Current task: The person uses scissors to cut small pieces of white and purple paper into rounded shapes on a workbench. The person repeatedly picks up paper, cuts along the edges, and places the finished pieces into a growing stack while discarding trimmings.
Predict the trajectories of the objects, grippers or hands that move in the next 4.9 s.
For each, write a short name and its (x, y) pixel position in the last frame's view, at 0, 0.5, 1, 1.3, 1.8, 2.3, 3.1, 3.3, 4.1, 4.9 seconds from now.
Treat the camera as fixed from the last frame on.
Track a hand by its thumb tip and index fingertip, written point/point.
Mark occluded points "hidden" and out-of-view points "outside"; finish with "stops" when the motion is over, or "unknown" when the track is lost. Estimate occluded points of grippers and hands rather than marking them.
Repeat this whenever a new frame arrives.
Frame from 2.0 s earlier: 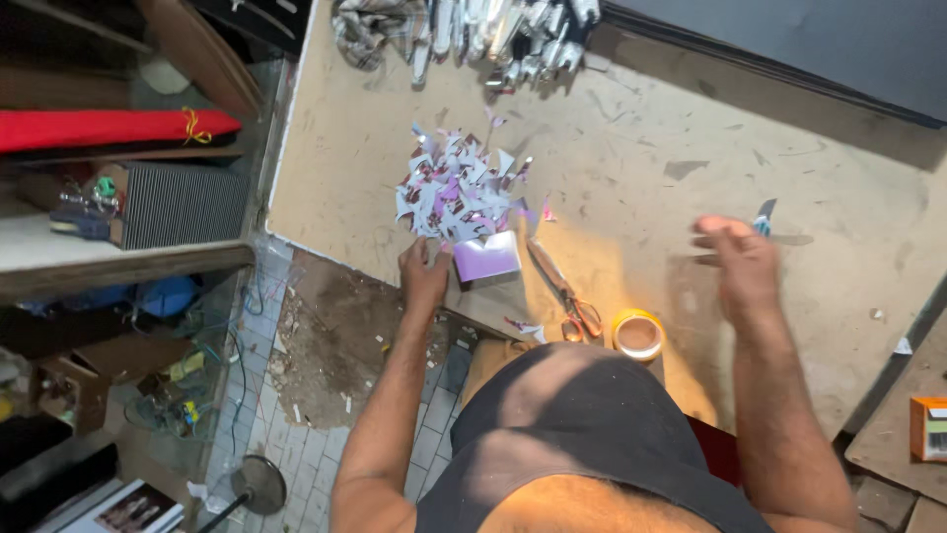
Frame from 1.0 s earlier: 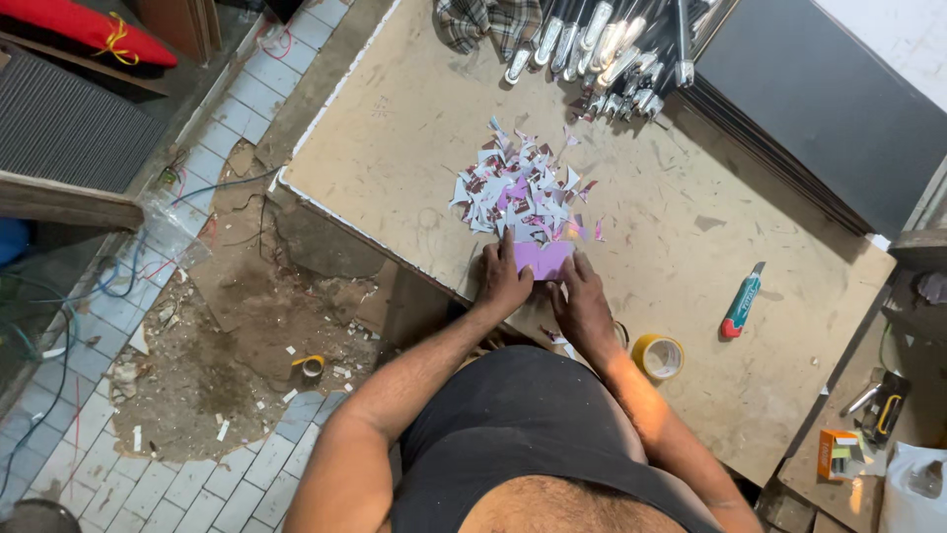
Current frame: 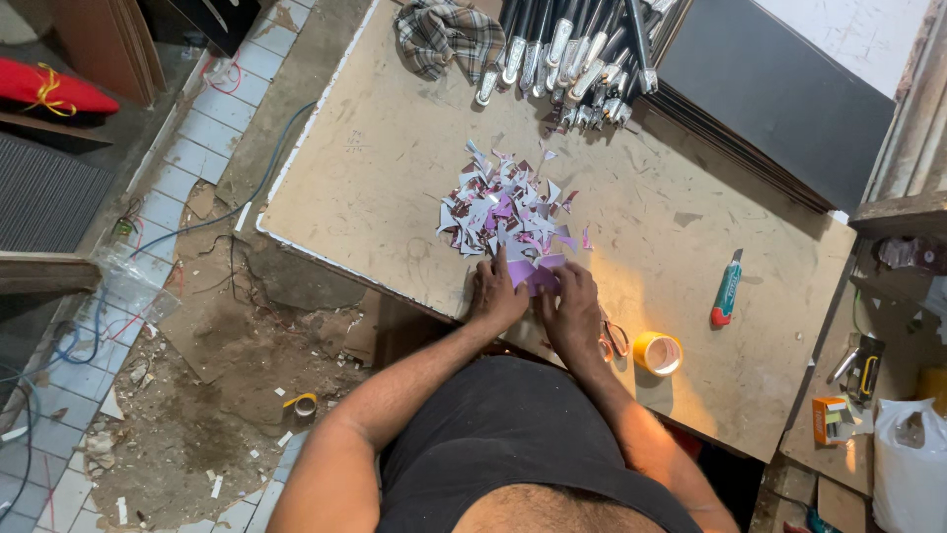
large metal scissors: (608, 332) (608, 332) (608, 332) (608, 332) (588, 312) (585, 302) (584, 309) (582, 313) (563, 315) (607, 288)
purple paper piece: (534, 271) (539, 277) (536, 273) (556, 247) (499, 262) (530, 278) (551, 291) (546, 299) (517, 313) (527, 311)
left hand: (522, 289)/(497, 246) (521, 288)/(519, 255) (528, 272)/(539, 255) (565, 236)/(570, 235) (507, 242)/(514, 244) (544, 252)/(555, 257) (576, 264)/(571, 269) (572, 267)/(575, 272) (547, 287)/(553, 301) (554, 320)/(555, 314)
right hand: (544, 288)/(556, 268) (564, 279)/(564, 269) (552, 283)/(551, 269) (564, 272)/(568, 257) (585, 346)/(599, 327) (586, 346)/(576, 338) (551, 356)/(546, 332) (554, 360)/(567, 353) (554, 358)/(557, 364) (569, 342)/(565, 334)

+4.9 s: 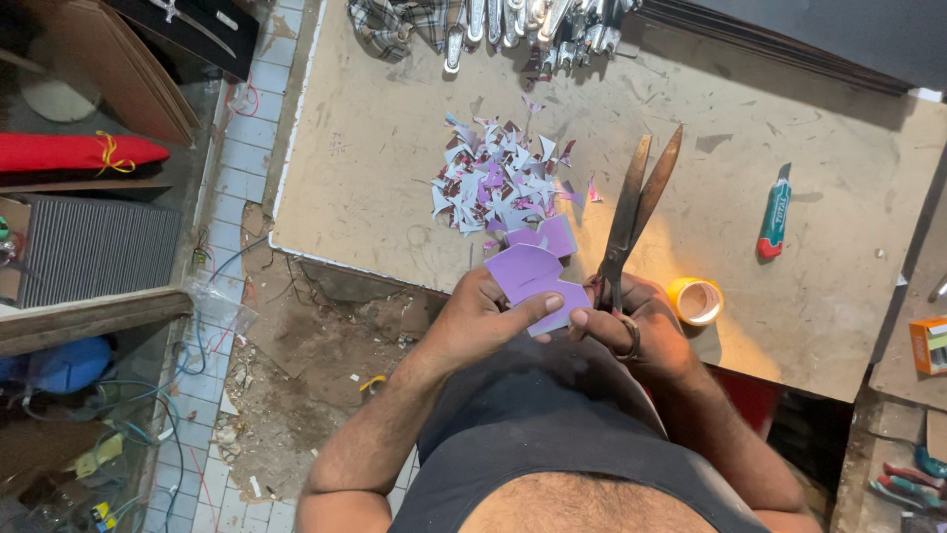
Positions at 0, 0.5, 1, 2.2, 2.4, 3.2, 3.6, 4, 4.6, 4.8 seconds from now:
large metal scissors: (616, 255) (578, 293) (582, 278) (619, 244) (631, 266) (624, 237) stops
purple paper piece: (536, 287) (521, 236) (529, 234) (514, 225) (528, 226) (644, 177) stops
purple paper piece: (545, 238) (545, 238) (545, 238) (545, 238) (545, 238) (545, 238) (532, 233) (528, 243) (520, 257) (503, 260)
left hand: (551, 302)/(556, 293) (538, 241)/(548, 242) (552, 238)/(560, 244) (529, 232)/(535, 232) (520, 225)/(535, 233) (518, 252)/(498, 238) (518, 253)/(499, 234) (522, 251)/(502, 231) (525, 251)/(509, 223) (523, 254)/(516, 221)
right hand: (578, 318)/(579, 307) (555, 352)/(561, 298) (556, 328)/(552, 286) (607, 285)/(625, 293) (623, 298)/(637, 299) (599, 238)/(611, 223) (564, 253)/(576, 228) (566, 250)/(575, 229) (568, 246)/(577, 233) (576, 254)/(586, 239)

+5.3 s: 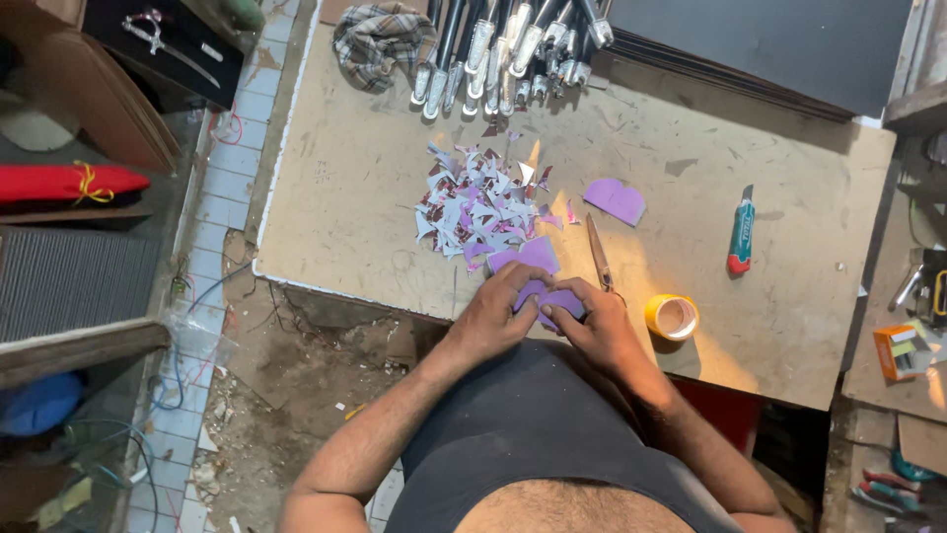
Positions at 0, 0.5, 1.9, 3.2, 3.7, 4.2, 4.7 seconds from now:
large metal scissors: (604, 272) (604, 272) (569, 301) (586, 268) (556, 308) (553, 303) (550, 315)
purple paper piece: (550, 302) (559, 235) (534, 290) (524, 305) (491, 265) (494, 263) (500, 269)
left hand: (536, 296)/(545, 271) (525, 230)/(535, 230) (536, 265)/(541, 267) (523, 285)/(538, 286) (512, 272)/(520, 276) (520, 267)/(529, 263) (521, 284)/(526, 285)
right hand: (546, 308)/(548, 289) (577, 274)/(576, 257) (544, 348)/(541, 341) (555, 333)/(550, 320) (542, 364)/(542, 324) (535, 352)/(551, 341) (554, 367)/(574, 346)

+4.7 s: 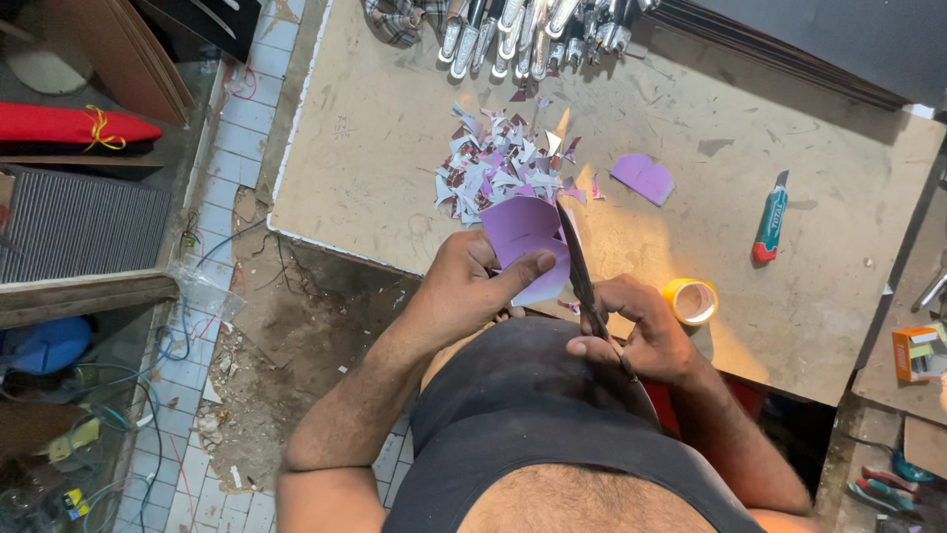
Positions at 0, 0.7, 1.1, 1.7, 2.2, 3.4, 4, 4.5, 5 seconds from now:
large metal scissors: (584, 293) (615, 280) (629, 271) (629, 271) (629, 271) (629, 271) (629, 271) (629, 271) (623, 265)
purple paper piece: (527, 246) (504, 225) (590, 217) (636, 181) stops
purple paper piece: (552, 228) (552, 228) (552, 228) (545, 222) (533, 233) (522, 247) (541, 279) (533, 287) (521, 292)
left hand: (547, 263)/(551, 265) (513, 230)/(520, 237) (594, 227)/(597, 217) (518, 246)/(499, 233) (525, 247)/(502, 230) (531, 240)/(525, 212) (537, 254)/(551, 227) (537, 258)/(552, 237) (559, 243)/(537, 196)
right hand: (571, 351)/(593, 331) (599, 306)/(621, 308) (613, 241)/(613, 230) (573, 243)/(592, 221) (567, 243)/(577, 229) (564, 243)/(575, 223) (577, 259)/(571, 234) (572, 266)/(572, 240) (583, 253)/(587, 237)

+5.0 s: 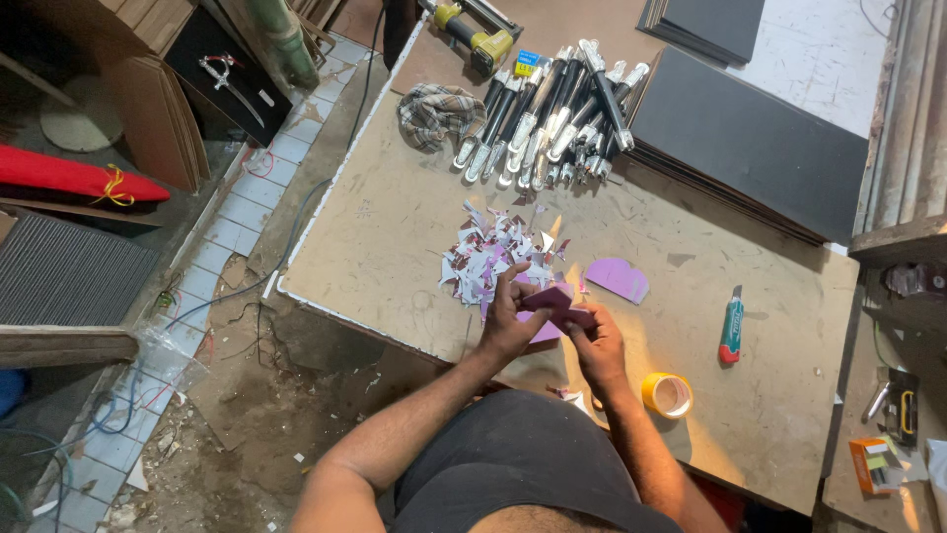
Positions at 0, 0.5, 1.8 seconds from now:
purple paper piece: (555, 305) (543, 300) (572, 294)
left hand: (550, 308)/(532, 269) (541, 286)/(545, 287) (571, 269)/(573, 269)
right hand: (567, 322)/(570, 309) (584, 354)/(595, 339) (587, 358)/(568, 320)

